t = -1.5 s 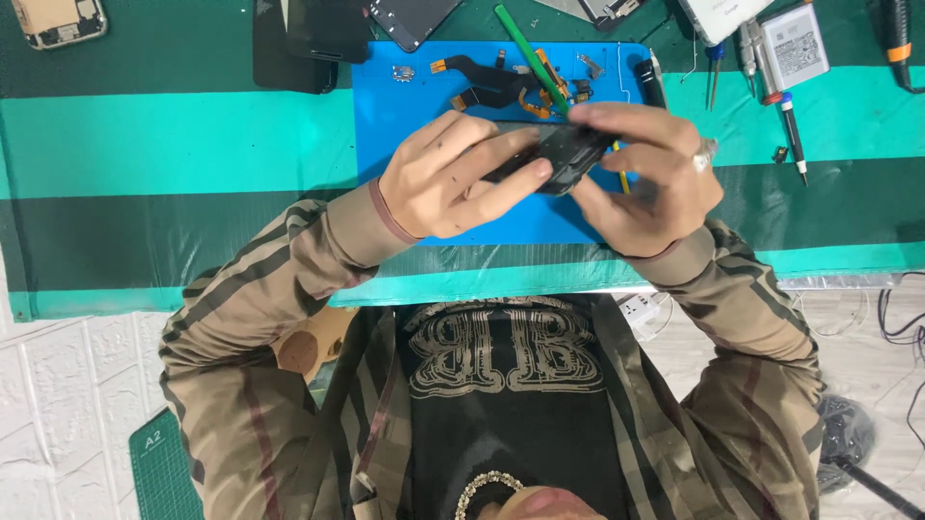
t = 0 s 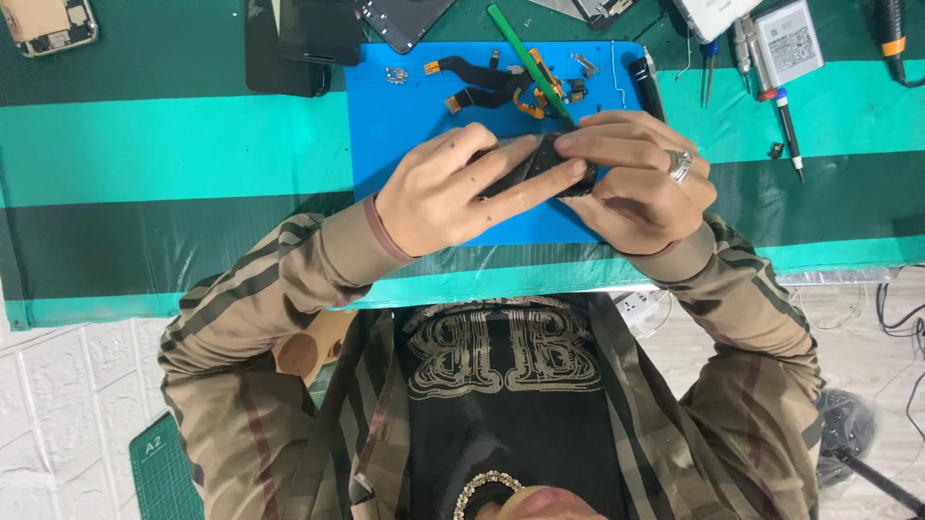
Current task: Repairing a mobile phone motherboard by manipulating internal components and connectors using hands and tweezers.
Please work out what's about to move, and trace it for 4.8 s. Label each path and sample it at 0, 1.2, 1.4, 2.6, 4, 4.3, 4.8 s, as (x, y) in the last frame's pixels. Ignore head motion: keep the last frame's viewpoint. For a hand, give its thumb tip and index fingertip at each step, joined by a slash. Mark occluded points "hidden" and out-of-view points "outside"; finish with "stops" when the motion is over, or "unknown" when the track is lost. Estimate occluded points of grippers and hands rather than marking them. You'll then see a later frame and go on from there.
opened phone chassis with green motherboard: (529, 166) (529, 156) (528, 157) (530, 154) (511, 154) (522, 163) (530, 175)
left hand: (530, 148)/(573, 174) (510, 171)/(559, 127) (507, 170)/(555, 128) (511, 178)/(549, 130) (491, 142)/(538, 127) (499, 161)/(553, 135) (525, 209)/(563, 123)
right hand: (560, 195)/(593, 190) (569, 141)/(592, 142) (559, 133)/(593, 141) (565, 134)/(591, 138) (532, 161)/(590, 95) (542, 177)/(606, 112) (543, 173)/(604, 96)

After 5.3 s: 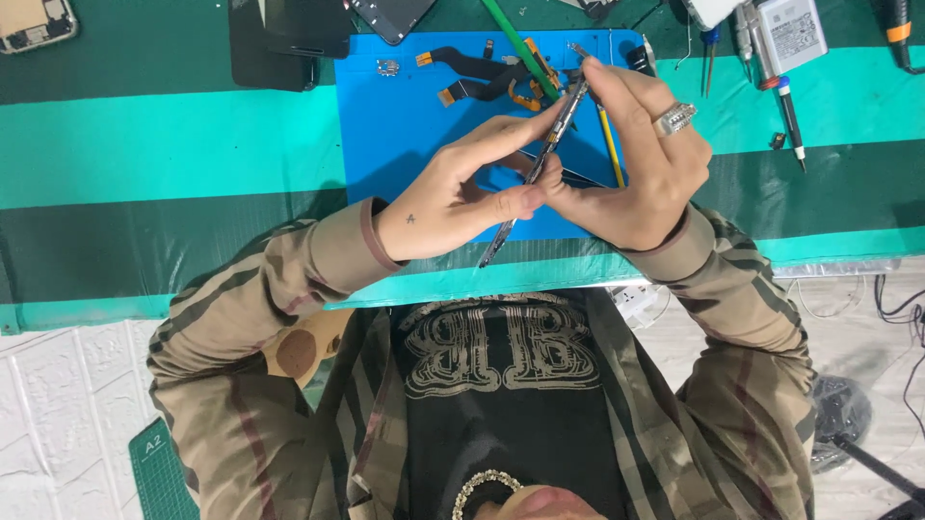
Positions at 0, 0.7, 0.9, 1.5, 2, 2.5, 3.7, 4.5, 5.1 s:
opened phone chassis with green motherboard: (535, 169) (534, 165) (536, 168) (518, 117) (507, 131) (508, 138) (441, 64) (477, 79) (485, 86)
metal tweezers: (569, 175) (569, 175) (569, 175) (569, 175) (569, 175) (569, 175) (552, 167) (556, 99) (564, 100)
left hand: (540, 198)/(559, 110) (535, 187)/(557, 109) (536, 189)/(556, 113) (474, 127)/(511, 62) (454, 129)/(552, 102) (431, 148)/(546, 79) (429, 85)/outside (465, 122)/(439, 28) (463, 122)/(449, 16)
right hand: (545, 146)/(584, 75) (542, 150)/(584, 78) (534, 160)/(582, 77) (598, 138)/(609, 80) (604, 117)/(584, 100) (575, 114)/(564, 95) (555, 182)/(561, 166) (576, 127)/(579, 131) (575, 127)/(582, 127)

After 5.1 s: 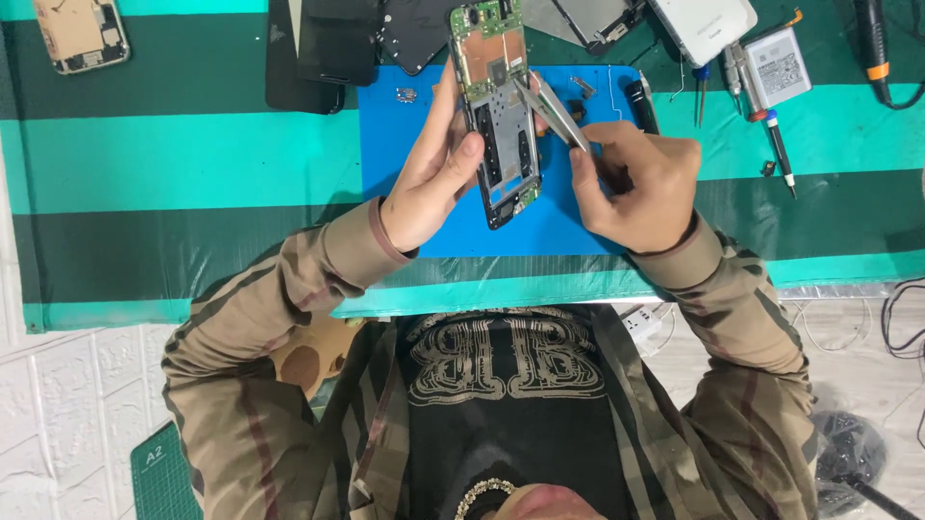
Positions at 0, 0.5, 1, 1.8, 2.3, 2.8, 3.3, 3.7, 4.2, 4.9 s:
opened phone chassis with green motherboard: (496, 110) (498, 124) (501, 132) (500, 134) (491, 145) (494, 131) (487, 121) (496, 129) (498, 135) (483, 115)
metal tweezers: (567, 124) (566, 126) (557, 128) (554, 131) (545, 138) (547, 140) (538, 135) (568, 131) (571, 133) (536, 132)
left hand: (475, 141)/(465, 50) (454, 124)/(469, 68) (463, 133)/(488, 73) (467, 133)/(489, 78) (472, 144)/(459, 56) (490, 169)/(450, 45) (506, 177)/(442, 45) (507, 176)/(471, 42) (508, 185)/(483, 47) (505, 183)/(438, 48)
right hand: (576, 149)/(583, 149) (572, 154)/(579, 141) (569, 151)/(559, 159) (568, 152)/(561, 160) (563, 162)/(571, 164) (567, 166)/(577, 160) (560, 156)/(566, 162) (584, 145)/(592, 139) (593, 146)/(603, 141) (553, 163)/(560, 154)

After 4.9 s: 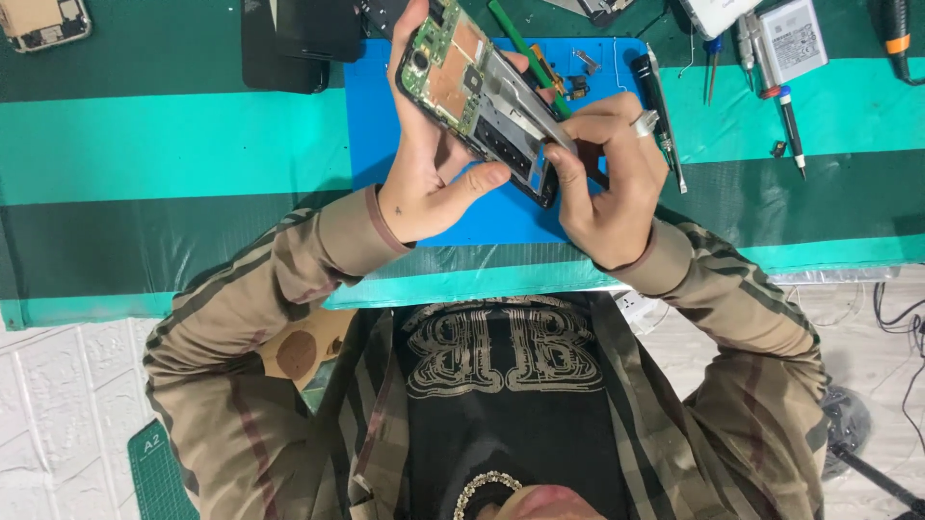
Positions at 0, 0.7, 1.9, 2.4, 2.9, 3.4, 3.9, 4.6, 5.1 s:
opened phone chassis with green motherboard: (480, 98) (491, 117) (474, 79) (514, 118) (521, 137) (519, 142) (526, 153) (519, 133) (509, 135)
metal tweezers: (538, 117) (570, 112) (604, 65) (624, 79) (641, 91) (642, 107) (649, 102) (639, 131) (637, 122)
left hand: (503, 173)/(428, 22) (495, 170)/(475, 20) (518, 126)/(446, 8) (532, 162)/(497, 63) (500, 134)/(492, 91) (487, 133)/(471, 125) (501, 149)/(483, 149) (532, 187)/(537, 91) (480, 138)/(519, 71)
right hand: (555, 150)/(563, 140) (583, 127)/(595, 120) (618, 81)/(589, 99) (555, 116)/(591, 139) (589, 132)/(606, 148) (580, 144)/(598, 167) (586, 127)/(608, 153) (562, 158)/(565, 119) (559, 160)/(564, 101)

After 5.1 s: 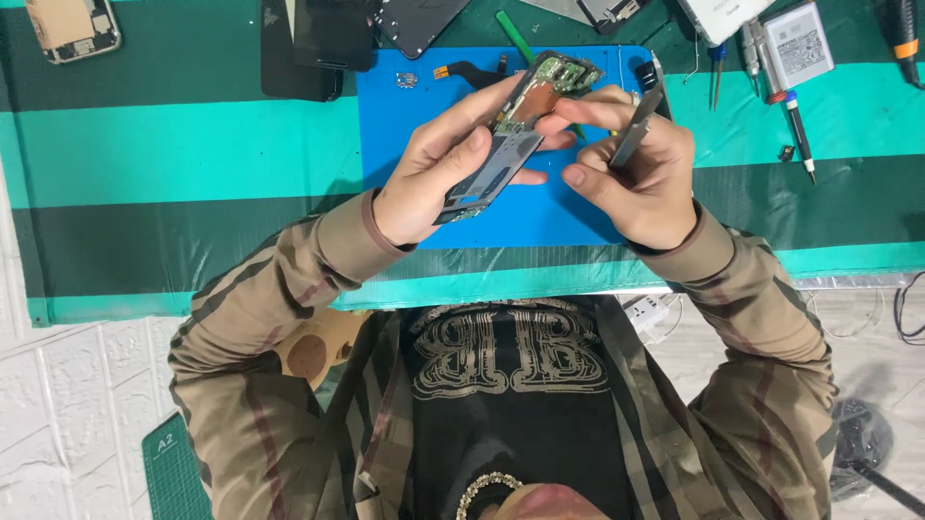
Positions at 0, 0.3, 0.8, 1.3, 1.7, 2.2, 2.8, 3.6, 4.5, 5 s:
opened phone chassis with green motherboard: (513, 139) (515, 138) (488, 102) (529, 164) (537, 187) (540, 182) (543, 185) (537, 177) stops
metal tweezers: (637, 126) (640, 136) (553, 196) (592, 152) stops
left hand: (485, 142)/(523, 78) (482, 139)/(522, 84) (442, 101)/(478, 31) (502, 175)/(545, 133) (537, 226)/(563, 149) (542, 225)/(563, 141) (543, 218)/(562, 137) (536, 201)/(561, 141) (542, 219)/(568, 150) (538, 208)/(563, 147)
right hand: (563, 163)/(567, 107) (600, 141)/(593, 117) (552, 199)/(553, 181) (576, 181)/(608, 140) (546, 191)/(595, 131) (550, 169)/(593, 115) (553, 170)/(595, 110) (549, 180)/(566, 151) (559, 178)/(577, 165) (551, 172)/(576, 158)

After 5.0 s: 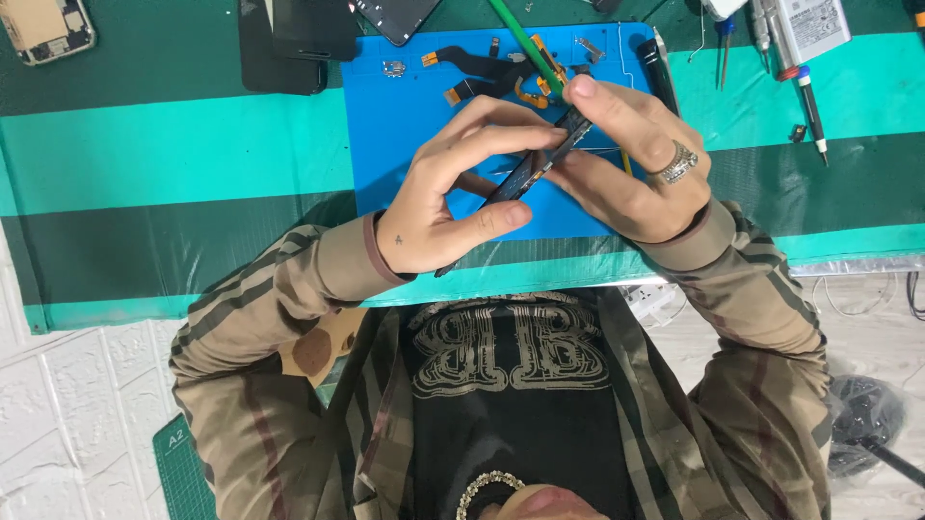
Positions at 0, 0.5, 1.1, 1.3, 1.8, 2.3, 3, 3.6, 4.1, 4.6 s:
opened phone chassis with green motherboard: (522, 176) (521, 176) (509, 168) (510, 169) (531, 148) (540, 154) (518, 159) (527, 149) (531, 145) (513, 152)
left hand: (527, 209)/(554, 142) (531, 212)/(555, 142) (483, 175)/(526, 118) (488, 174)/(531, 123) (486, 144)/(518, 105) (476, 133)/(496, 126) (467, 125)/(470, 126) (470, 127)/(467, 124) (473, 131)/(472, 121) (457, 128)/(457, 123)
right hand: (542, 167)/(568, 153) (550, 166)/(561, 156) (539, 184)/(585, 155) (541, 187)/(590, 160) (558, 159)/(646, 88) (561, 160)/(613, 78) (547, 187)/(576, 96) (568, 155)/(598, 93) (573, 154)/(602, 100) (551, 168)/(583, 100)

